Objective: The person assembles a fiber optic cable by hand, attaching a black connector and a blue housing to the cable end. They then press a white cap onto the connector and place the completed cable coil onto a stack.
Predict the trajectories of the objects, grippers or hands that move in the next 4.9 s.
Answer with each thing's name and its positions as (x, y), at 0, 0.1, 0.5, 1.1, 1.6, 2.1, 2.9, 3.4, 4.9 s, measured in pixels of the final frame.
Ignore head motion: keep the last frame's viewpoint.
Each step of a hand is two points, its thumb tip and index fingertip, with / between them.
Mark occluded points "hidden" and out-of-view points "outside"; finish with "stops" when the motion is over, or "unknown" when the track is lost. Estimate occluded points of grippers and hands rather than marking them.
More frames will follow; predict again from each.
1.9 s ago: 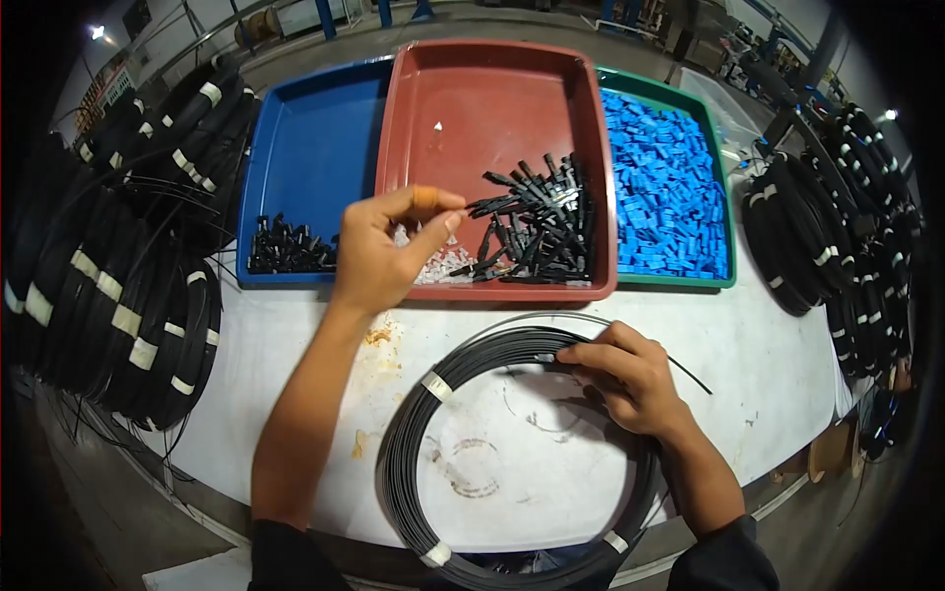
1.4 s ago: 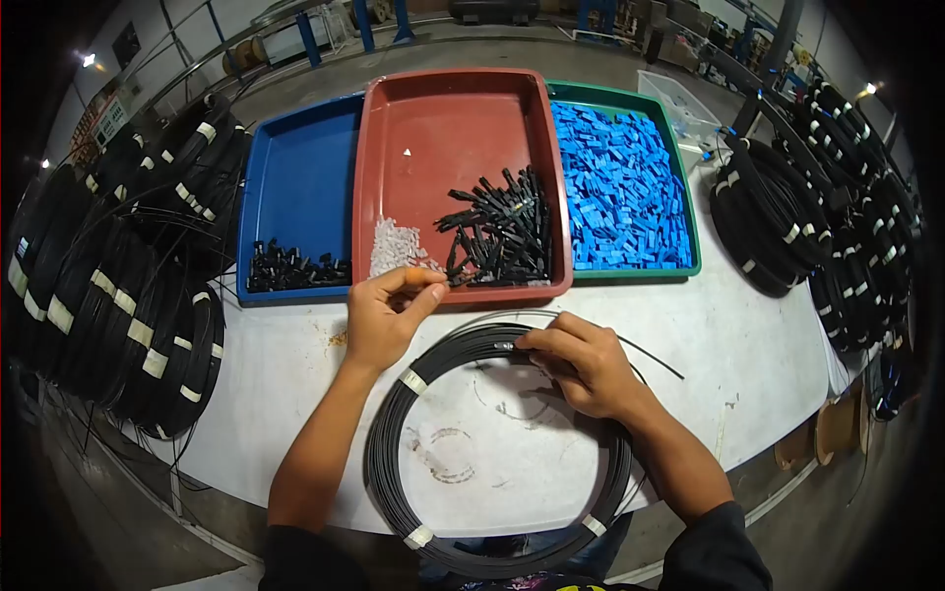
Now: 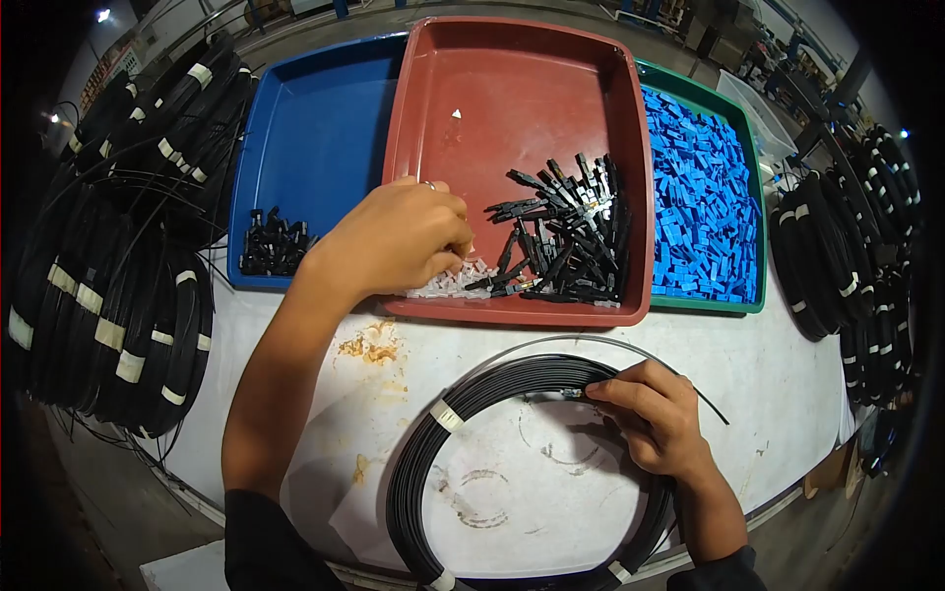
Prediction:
black fiber connector: (573, 393) (573, 392) (585, 386) (587, 388) (583, 391) (582, 411) (576, 430) (572, 426) (559, 435)
small translucent white cap: hidden (473, 241) (560, 339) (565, 386) (569, 387) hidden hidden hidden hidden
black fiber cable coil: (532, 480) (533, 483) (552, 512) (551, 513) (549, 506) (550, 503) (553, 504) (552, 505) (575, 501)
left hand: (450, 267)/(452, 260) (465, 250)/(467, 243) (553, 338)/(555, 325) (554, 393)/(560, 377) (560, 397)/(568, 376) (554, 453)/(567, 405) (558, 453)/(560, 429) (555, 443)/(554, 422) (566, 418)/(555, 396)
right hand: (611, 413)/(591, 387) (613, 412)/(594, 390) (612, 407)/(607, 389) (615, 405)/(612, 388) (620, 410)/(606, 391) (609, 418)/(608, 399) (605, 433)/(606, 422) (608, 433)/(606, 423) (591, 450)/(585, 422)

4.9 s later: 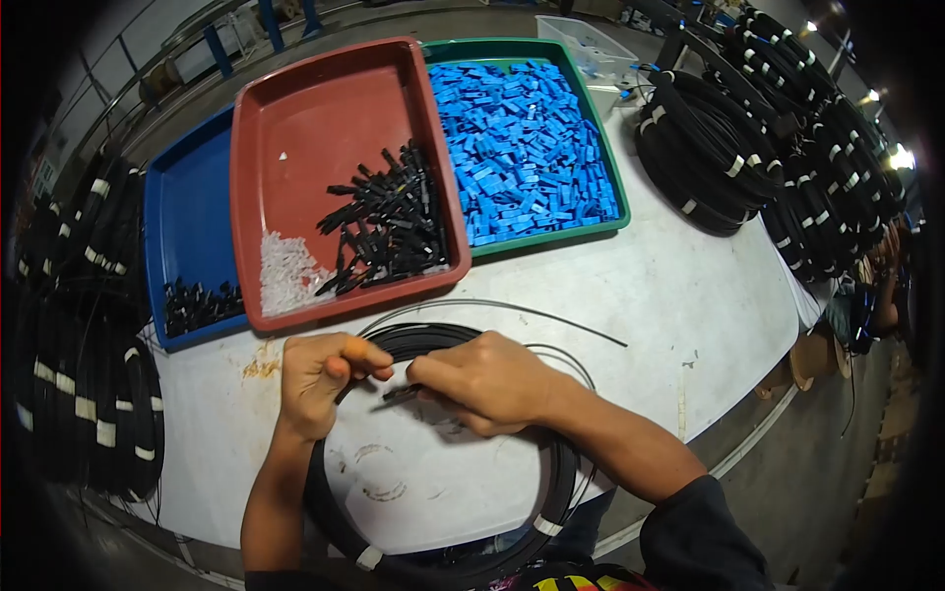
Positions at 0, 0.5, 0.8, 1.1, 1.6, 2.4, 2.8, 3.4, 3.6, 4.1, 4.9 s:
black fiber connector: (400, 394) (400, 392) (402, 394) (401, 392) (406, 384) (399, 368) (400, 371) (399, 371) (399, 371) (404, 358) (400, 361)
blue connector housing: hidden hidden hidden hidden (463, 198) (361, 373) (362, 376) (363, 375) (364, 370) (355, 364) (357, 360)
black fiber cable coil: (440, 455) (455, 418) (458, 413) (458, 410) (445, 445) (410, 464) stops
left hand: (336, 365)/(383, 360) (488, 248)/(495, 234) (504, 197)/(519, 190) (512, 170)/(524, 169) (456, 213)/(452, 192) (377, 390)/(370, 367) (388, 380)/(379, 366) (387, 381)/(378, 366) (386, 378)/(363, 331) (378, 373)/(342, 357) (361, 368)/(362, 349)
right hand: (441, 404)/(422, 378) (439, 403)/(429, 383) (441, 402)/(420, 381) (452, 404)/(415, 375) (432, 394)/(438, 372) (450, 383)/(406, 358) (461, 385)/(408, 369) (455, 391)/(406, 372) (460, 389)/(409, 373) (459, 374)/(416, 358) (460, 375)/(415, 359)

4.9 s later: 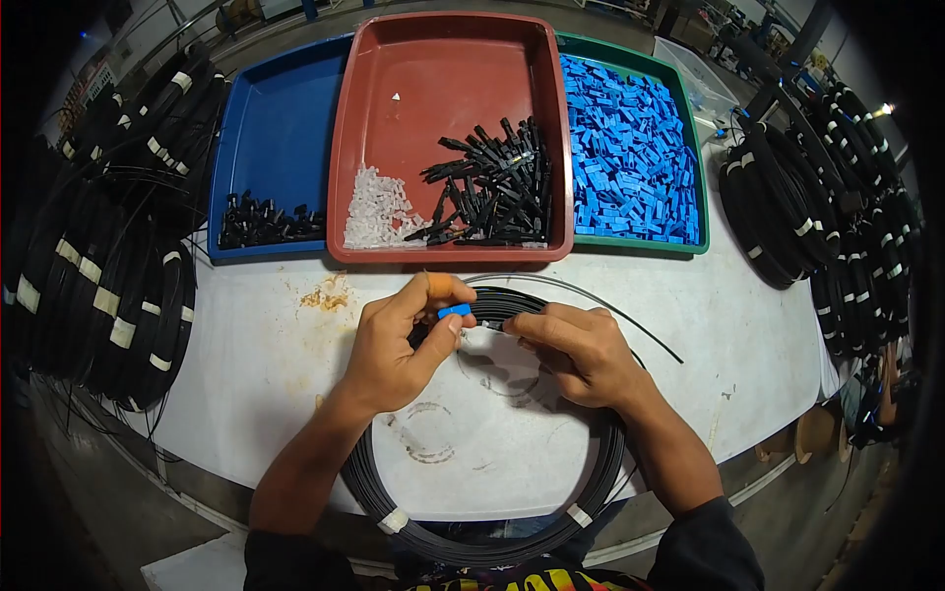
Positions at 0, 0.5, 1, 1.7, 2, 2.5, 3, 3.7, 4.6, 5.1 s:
black fiber connector: (493, 324) (494, 325) (492, 326) (507, 329) (506, 331) (508, 329) (514, 330) (511, 345) (505, 357) (505, 355)
blue connector housing: (455, 312) (463, 319) (461, 318) (469, 327) (470, 330) (474, 329) (485, 334) (480, 351) (474, 364) (477, 359)
left hand: (457, 320)/(462, 302) (468, 328)/(467, 299) (472, 332)/(471, 294) (474, 342)/(468, 291) (474, 340)/(474, 299) (480, 341)/(477, 306) (478, 348)/(479, 301) (479, 356)/(478, 328) (478, 371)/(470, 322) (486, 367)/(482, 320)
right hand: (546, 350)/(513, 324) (544, 349)/(512, 325) (544, 350)/(512, 326) (527, 344)/(544, 264) (530, 337)/(522, 286) (522, 343)/(533, 319) (536, 340)/(536, 320) (547, 346)/(539, 337) (536, 362)/(531, 356) (539, 365)/(527, 351)

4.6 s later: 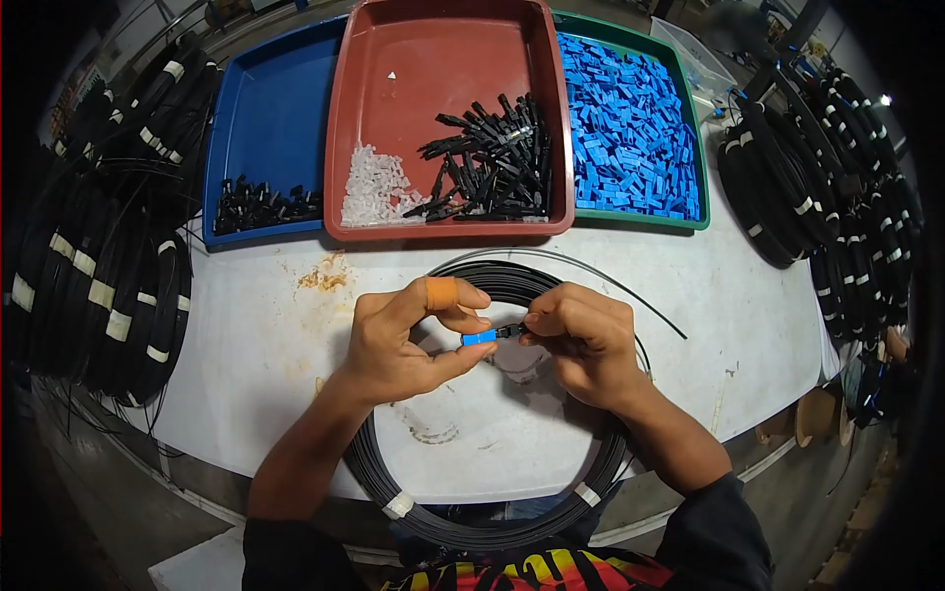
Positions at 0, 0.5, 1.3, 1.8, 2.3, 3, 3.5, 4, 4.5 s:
left hand: (482, 346)/(473, 294) (490, 341)/(485, 291) (488, 344)/(485, 334) (493, 359)/(492, 351) (496, 356)/(494, 346) (493, 352)/(487, 342) (499, 354)/(493, 348) (498, 352)/(493, 348) (492, 345)/(492, 337)
right hand: (541, 336)/(536, 329) (543, 339)/(532, 324) (526, 340)/(531, 324) (534, 369)/(531, 346) (525, 362)/(529, 342) (531, 350)/(523, 344) (532, 356)/(529, 338) (533, 343)/(529, 336) (539, 342)/(531, 330)

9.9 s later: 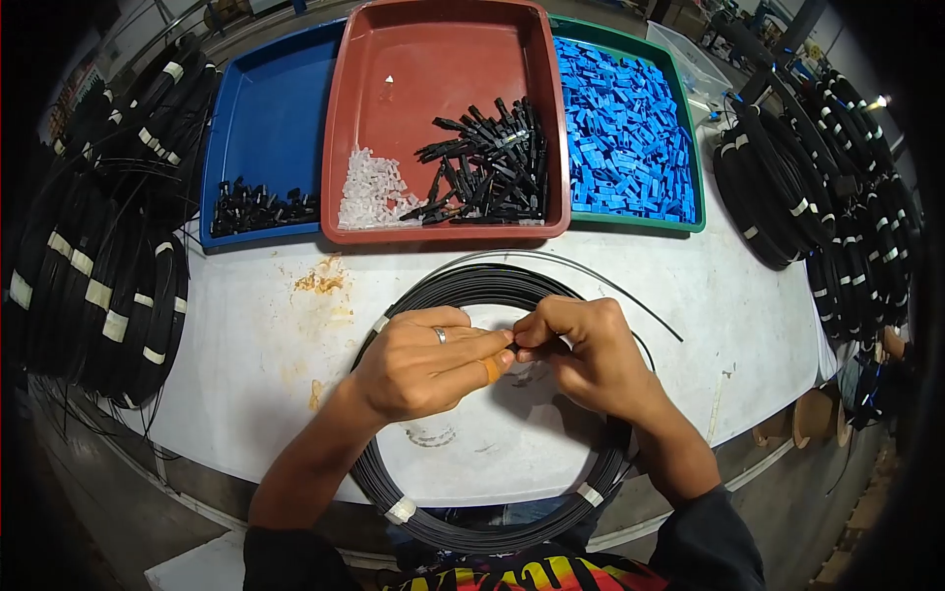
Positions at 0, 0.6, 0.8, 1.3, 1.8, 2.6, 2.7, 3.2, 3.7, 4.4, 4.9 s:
left hand: (500, 361)/(496, 357) (494, 345)/(488, 335) (496, 347)/(488, 346) (489, 348)/(483, 338) (493, 351)/(490, 351) (503, 354)/(494, 355) (503, 354)/(493, 352) (494, 363)/(489, 351) (498, 357)/(486, 361) (497, 352)/(494, 345) (490, 351)/(490, 356)
right hand: (543, 360)/(527, 341) (522, 351)/(529, 342) (535, 354)/(528, 343) (527, 341)/(524, 334) (538, 351)/(525, 343) (548, 353)/(532, 339) (536, 352)/(529, 339) (523, 350)/(539, 350) (548, 351)/(534, 341) (534, 351)/(531, 344) (532, 351)/(524, 338)

